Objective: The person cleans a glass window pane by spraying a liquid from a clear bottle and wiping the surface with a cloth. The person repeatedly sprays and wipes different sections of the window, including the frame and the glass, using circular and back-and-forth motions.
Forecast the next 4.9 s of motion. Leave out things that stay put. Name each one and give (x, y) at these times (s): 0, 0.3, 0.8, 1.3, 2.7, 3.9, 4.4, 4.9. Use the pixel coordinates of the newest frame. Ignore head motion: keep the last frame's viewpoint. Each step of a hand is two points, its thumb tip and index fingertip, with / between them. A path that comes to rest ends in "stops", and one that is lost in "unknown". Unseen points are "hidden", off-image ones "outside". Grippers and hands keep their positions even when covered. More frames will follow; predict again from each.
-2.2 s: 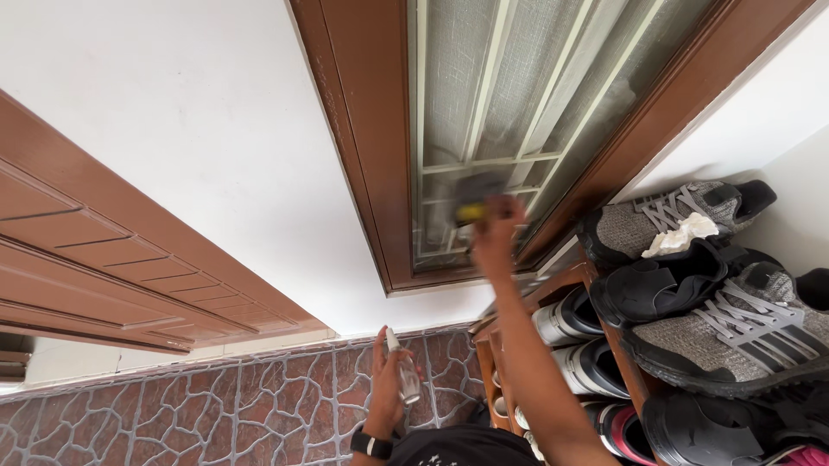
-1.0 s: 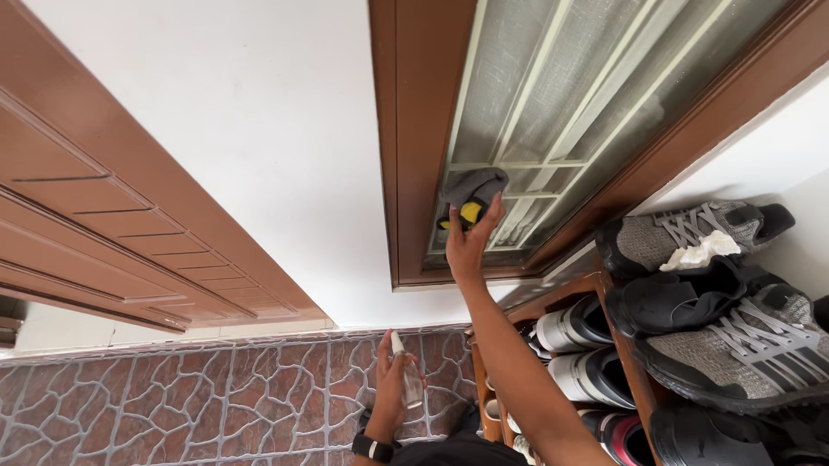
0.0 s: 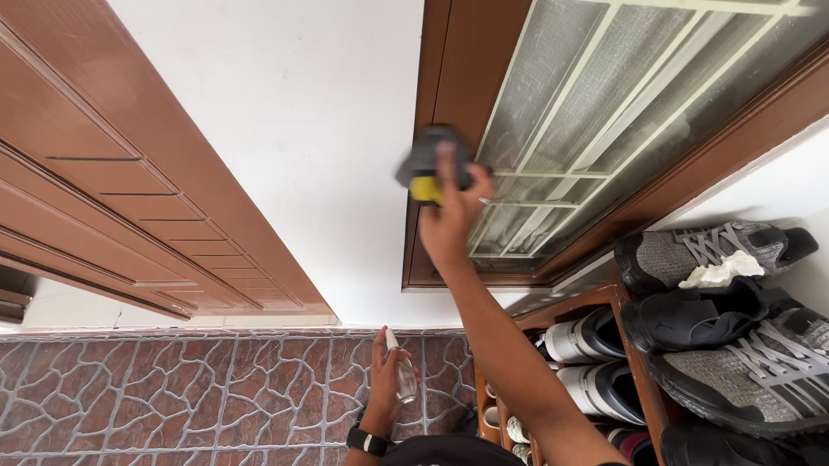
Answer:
gray and yellow cloth: (434, 164) (444, 147) (451, 150) (533, 164) (500, 170) (586, 147) (490, 165) (540, 233)
small clear spray bottle: (403, 370) (396, 370) (402, 371) (406, 364) (432, 347) (401, 366) (405, 353) (415, 310)
left hand: (400, 349)/(382, 328) (395, 350)/(375, 327) (399, 350)/(384, 326) (404, 343)/(389, 320) (433, 327)/(419, 298) (397, 344)/(378, 320) (404, 336)/(388, 309) (430, 301)/(389, 262)
right hand: (440, 193)/(451, 152) (445, 185)/(460, 133) (461, 186)/(466, 137) (534, 181)/(585, 161) (477, 186)/(510, 155) (558, 155)/(617, 146) (481, 191)/(499, 156) (533, 256)/(565, 239)

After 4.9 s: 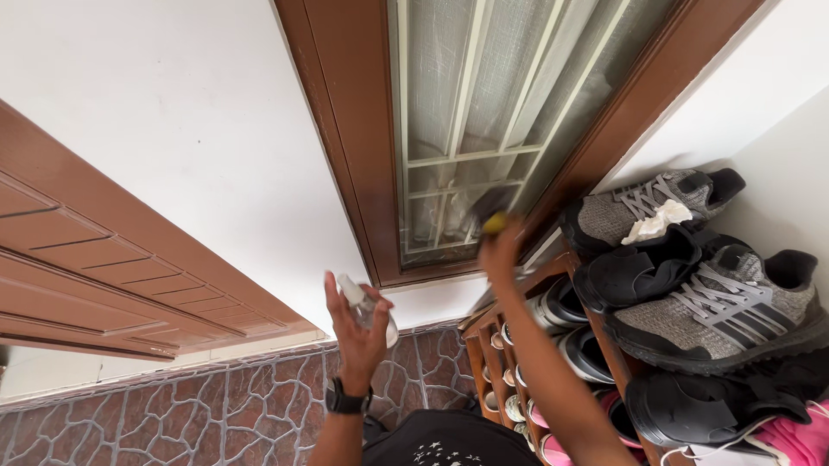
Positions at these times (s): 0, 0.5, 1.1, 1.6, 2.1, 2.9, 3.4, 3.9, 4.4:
gray and yellow cloth: (488, 211) (482, 372) (482, 383) stops
small clear spray bottle: (369, 311) (362, 287) (360, 319) (351, 336) (366, 339) (369, 330) (379, 334) (378, 335) (385, 341)
left hand: (383, 299)/(335, 270) (380, 275)/(332, 267) (379, 308)/(344, 294) (375, 326)/(330, 317) (385, 337)/(352, 315) (384, 333)/(358, 307) (391, 339)/(369, 312) (391, 334)/(369, 310) (398, 344)/(380, 318)
right hand: (487, 234)/(513, 212) (478, 375)/(476, 362) (479, 386)/(477, 374) stops

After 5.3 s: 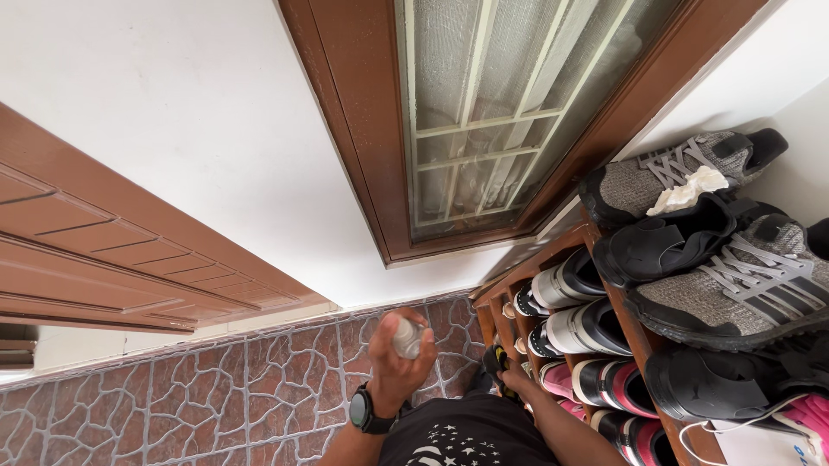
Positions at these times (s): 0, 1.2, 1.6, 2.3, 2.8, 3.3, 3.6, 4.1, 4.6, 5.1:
small clear spray bottle: (407, 338) (444, 328) (455, 316) (440, 312) (436, 312) (424, 310) (422, 306) (442, 307) (485, 323) (484, 309)
left hand: (428, 330)/(392, 318) (467, 322)/(442, 303) (474, 318)/(458, 292) (456, 323)/(442, 288) (449, 322)/(442, 291) (435, 319)/(427, 288) (436, 310)/(423, 280) (457, 314)/(446, 284) (505, 318)/(485, 302) (501, 309)/(488, 287)

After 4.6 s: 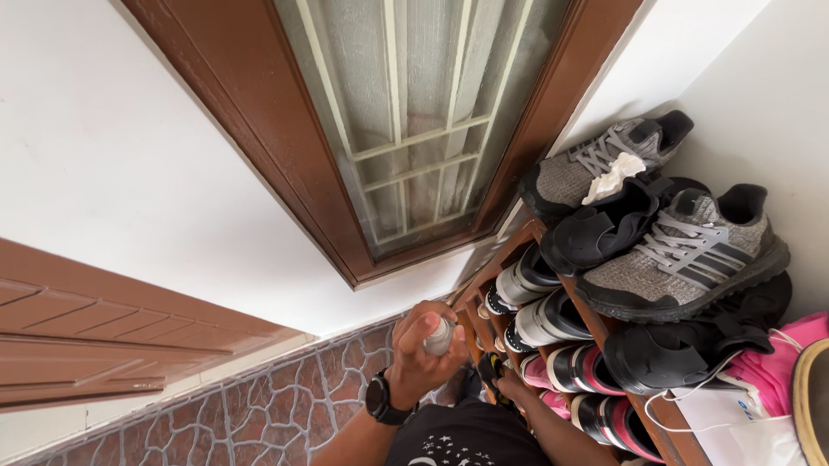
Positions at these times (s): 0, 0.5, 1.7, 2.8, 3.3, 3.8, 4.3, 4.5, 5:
gray and yellow cloth: (491, 371) (492, 372) (494, 369) (464, 337) (475, 367) (479, 378) (478, 371) (456, 323) (569, 97)
small clear spray bottle: (437, 335) (439, 320) (456, 296) (393, 334) (348, 341) (280, 326) (315, 319) (333, 329) (347, 338)
left hand: (459, 326)/(428, 316) (458, 317)/(437, 299) (464, 304)/(458, 270) (422, 322)/(372, 317) (363, 320)/(337, 337) (297, 307)/(220, 329) (329, 306)/(265, 311) (349, 316)/(290, 309) (358, 324)/(301, 310)
right hand: (487, 375)/(486, 360) (489, 378)/(488, 359) (491, 377)/(490, 360) (450, 328)/(452, 327) (466, 372)/(469, 356) (475, 384)/(476, 367) (467, 369)/(470, 358) (448, 315)/(453, 308) (552, 110)/(578, 102)

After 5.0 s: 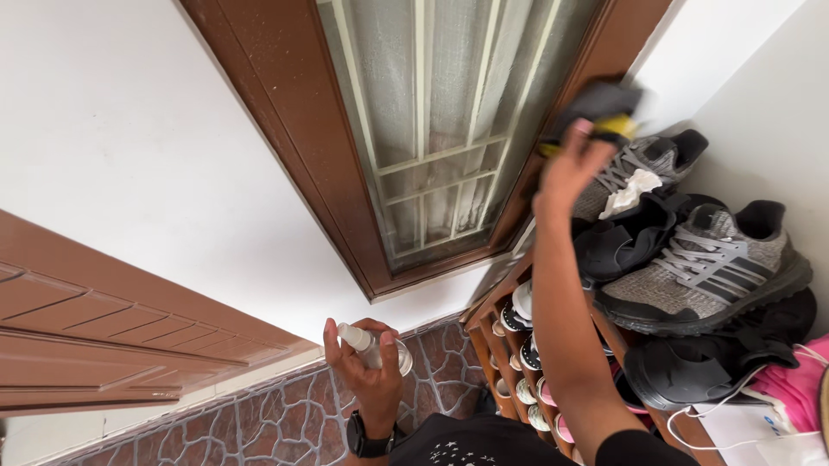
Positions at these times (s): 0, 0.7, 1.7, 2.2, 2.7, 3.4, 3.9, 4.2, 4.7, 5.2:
gray and yellow cloth: (596, 116) (637, 36) (563, 69) (486, 102) (564, 51) (469, 87) (524, 49) (447, 116) (431, 57) (334, 92)
small clear spray bottle: (376, 349) (380, 342) (358, 357) (347, 364) (350, 367) (359, 365) (346, 376) (344, 376) (349, 381) (336, 396)
left hand: (386, 336)/(332, 321) (390, 328)/(338, 310) (367, 342)/(315, 326) (358, 350)/(304, 336) (360, 353)/(310, 336) (367, 350)/(316, 334) (354, 359)/(301, 347) (349, 360)/(298, 349) (357, 368)/(303, 356) (343, 380)/(288, 374)
right hand: (578, 129)/(604, 122) (601, 60)/(620, 54) (532, 90)/(571, 75) (498, 127)/(512, 90) (529, 82)/(572, 49) (490, 108)/(495, 62) (490, 93)/(508, 67) (460, 134)/(470, 107) (410, 110)/(426, 56) (365, 126)/(316, 85)

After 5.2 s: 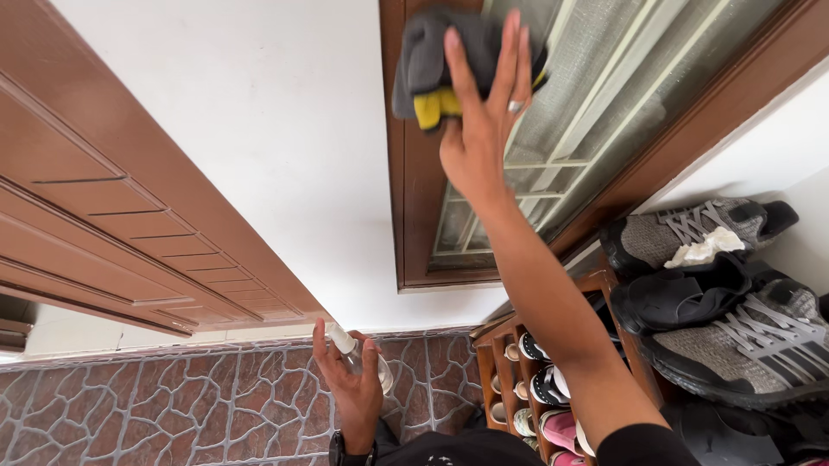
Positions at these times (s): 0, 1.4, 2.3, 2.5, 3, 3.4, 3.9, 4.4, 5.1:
gray and yellow cloth: (460, 70) (432, 35) (674, 76) (483, 56) (514, 118) (662, 117) (470, 80) (433, 149) (441, 136)
small clear spray bottle: (360, 356) (367, 344) (373, 344) (383, 340) (376, 340) (373, 349) (384, 346) (365, 350) (367, 348)
left hand: (370, 344)/(322, 322) (376, 333)/(331, 309) (380, 332)/(336, 308) (390, 327)/(352, 299) (383, 326)/(347, 298) (381, 334)/(342, 307) (392, 331)/(355, 301) (373, 334)/(332, 309) (376, 334)/(335, 309)
right hand: (471, 111)/(453, 57) (434, 78)/(402, 22) (622, 75)/(687, 75) (487, 96)/(536, 63) (522, 159)/(538, 124) (622, 116)/(665, 121) (464, 109)/(487, 58) (441, 162)/(412, 128) (454, 156)/(428, 118)

